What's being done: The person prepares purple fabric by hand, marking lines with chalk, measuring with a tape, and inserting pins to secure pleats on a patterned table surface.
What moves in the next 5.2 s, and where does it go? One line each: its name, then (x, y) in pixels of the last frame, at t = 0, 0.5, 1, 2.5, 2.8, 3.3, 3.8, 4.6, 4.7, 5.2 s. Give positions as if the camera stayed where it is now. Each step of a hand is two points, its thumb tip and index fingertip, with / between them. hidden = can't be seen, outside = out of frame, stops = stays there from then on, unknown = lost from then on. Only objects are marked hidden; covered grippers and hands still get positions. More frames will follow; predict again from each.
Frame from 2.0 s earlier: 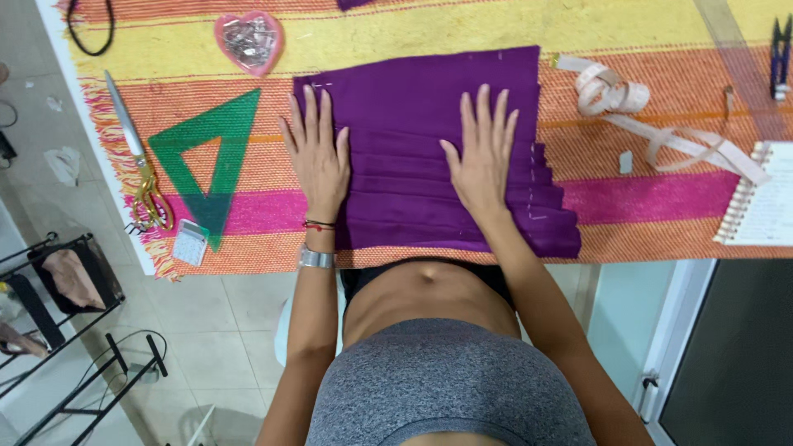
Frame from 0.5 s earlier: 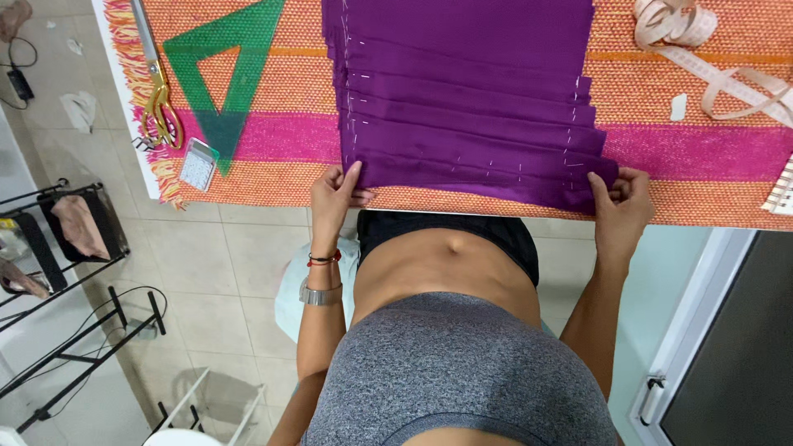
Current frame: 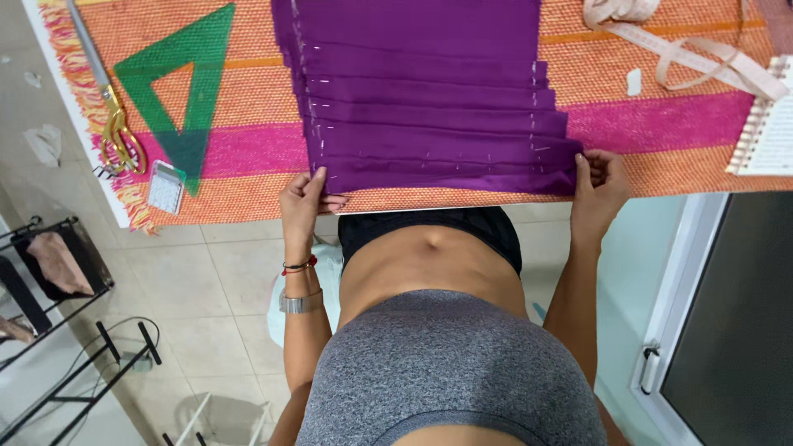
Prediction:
left hand: (321, 171)/(330, 179) (283, 166)/(325, 179) (284, 164)/(324, 179) (323, 168)/(319, 189) (323, 168)/(316, 190) (323, 167)/(318, 189) (310, 169)/(316, 176) (332, 36)/outside (332, 36)/outside (322, 34)/outside
right hand: (581, 154)/(588, 153) (596, 157)/(595, 156) (595, 155)/(594, 155) (595, 157)/(593, 157) (595, 156)/(593, 157) (594, 156)/(592, 156) (429, 54)/(432, 45) (351, 92)/(353, 37) (370, 91)/(381, 34) (461, 76)/(492, 31)

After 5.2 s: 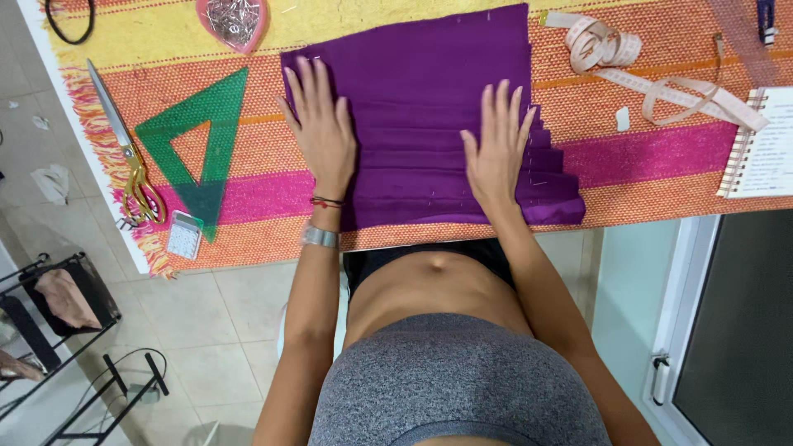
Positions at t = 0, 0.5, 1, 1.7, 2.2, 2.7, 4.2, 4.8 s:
pleated purple fabric panel: (424, 128) (424, 128) (424, 128) (416, 126) (417, 127) (418, 130) (427, 140) (432, 148)
left hand: (336, 94)/(311, 61) (342, 247)/(350, 229) (350, 244)/(353, 227) (402, 205)/(405, 200) (401, 197)/(399, 192) (434, 200)/(432, 195) (485, 200)/(483, 196) (503, 196)/(496, 193)
right hand: (467, 127)/(494, 86) (451, 161)/(450, 150) (373, 182)/(365, 179) (395, 193)/(389, 190) (395, 189)/(394, 188) (434, 191)/(429, 186) (575, 139)/(575, 137) (497, 198)/(496, 193)

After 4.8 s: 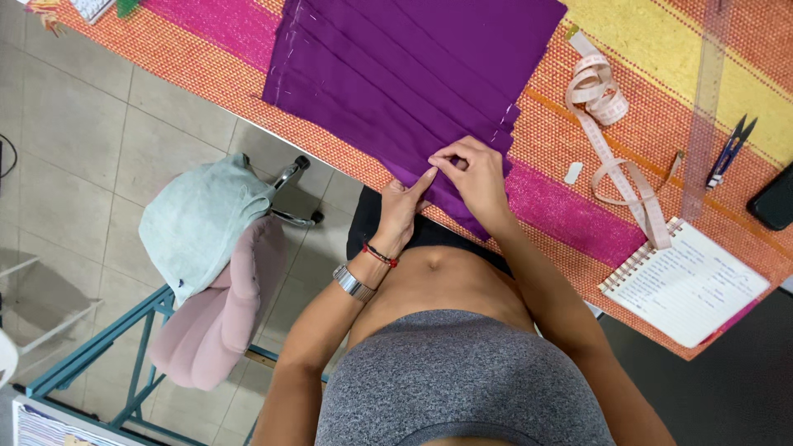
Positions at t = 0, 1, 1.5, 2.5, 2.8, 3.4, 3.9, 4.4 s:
pleated purple fabric panel: (405, 69) (411, 73) (411, 75) (401, 57) (401, 64) (407, 57) stops
left hand: (439, 166)/(435, 163) (477, 201)/(468, 197) (437, 230)/(446, 227) (268, 69)/(251, 63) (270, 75)/(250, 60) (266, 67)/(248, 57) (278, 58)/(253, 39) (268, 50)/(253, 34)
right hand: (433, 162)/(434, 156) (487, 186)/(488, 182) (523, 186)/(542, 183) (497, 213)/(517, 206) (485, 183)/(503, 187) (495, 166)/(511, 169) (499, 148)/(504, 156) (487, 139)/(503, 149)

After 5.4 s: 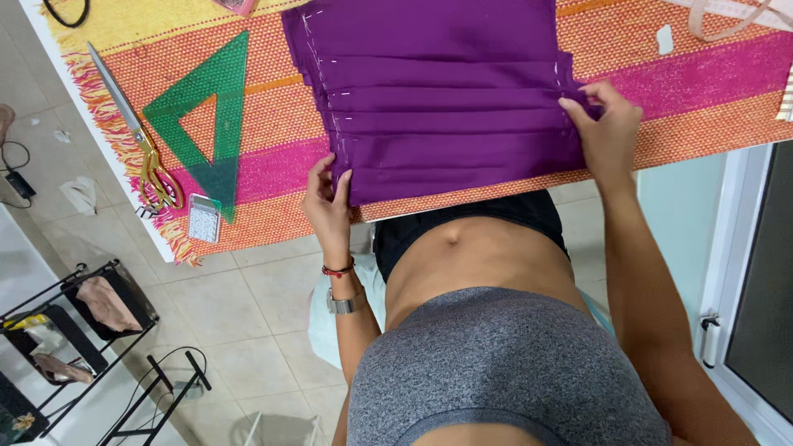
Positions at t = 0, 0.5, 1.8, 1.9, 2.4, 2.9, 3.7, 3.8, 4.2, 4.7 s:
pleated purple fabric panel: (440, 89) (445, 90) (438, 94) (438, 94) (449, 90) (449, 90) (466, 79) (472, 81) (481, 79) (484, 84)
left hand: (347, 172)/(332, 156) (342, 175)/(340, 163) (545, 144)/(552, 91) (543, 146)/(551, 94) (517, 123)/(538, 70) outside outside outside outside outside
right hand: (561, 98)/(574, 96) (570, 106)/(585, 99) (567, 113)/(571, 105) (567, 115)/(571, 105) (527, 118)/(545, 78) (504, 107)/(539, 61) (621, 41)/(634, 30) (658, 65)/(672, 59) (590, 145)/(614, 142) (576, 143)/(596, 146)

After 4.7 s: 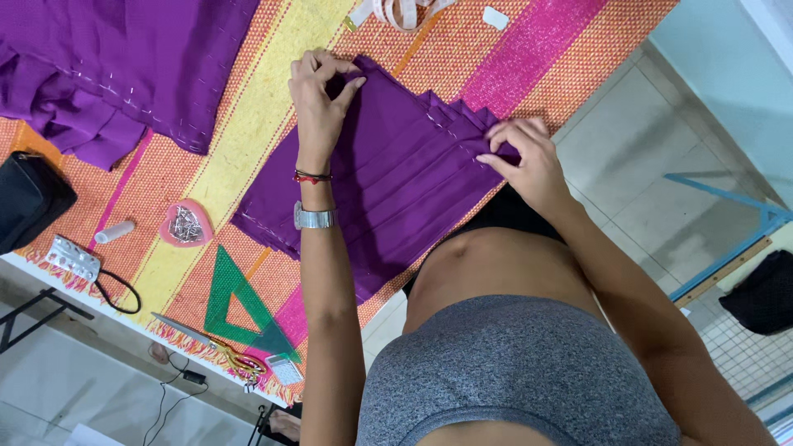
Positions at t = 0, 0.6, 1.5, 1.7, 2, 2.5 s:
pleated purple fabric panel: (374, 173) (376, 172) (371, 185) stops
left hand: (364, 78)/(357, 69) (362, 67)/(352, 66) (470, 182)/(450, 145) (472, 183)/(450, 146) (446, 162)/(431, 127) (450, 155)/(416, 123)
right hand: (478, 159)/(495, 151) (496, 156)/(508, 141) (504, 151)/(508, 133) (507, 154)/(502, 142) (465, 178)/(457, 160) (507, 52)/(518, 43)

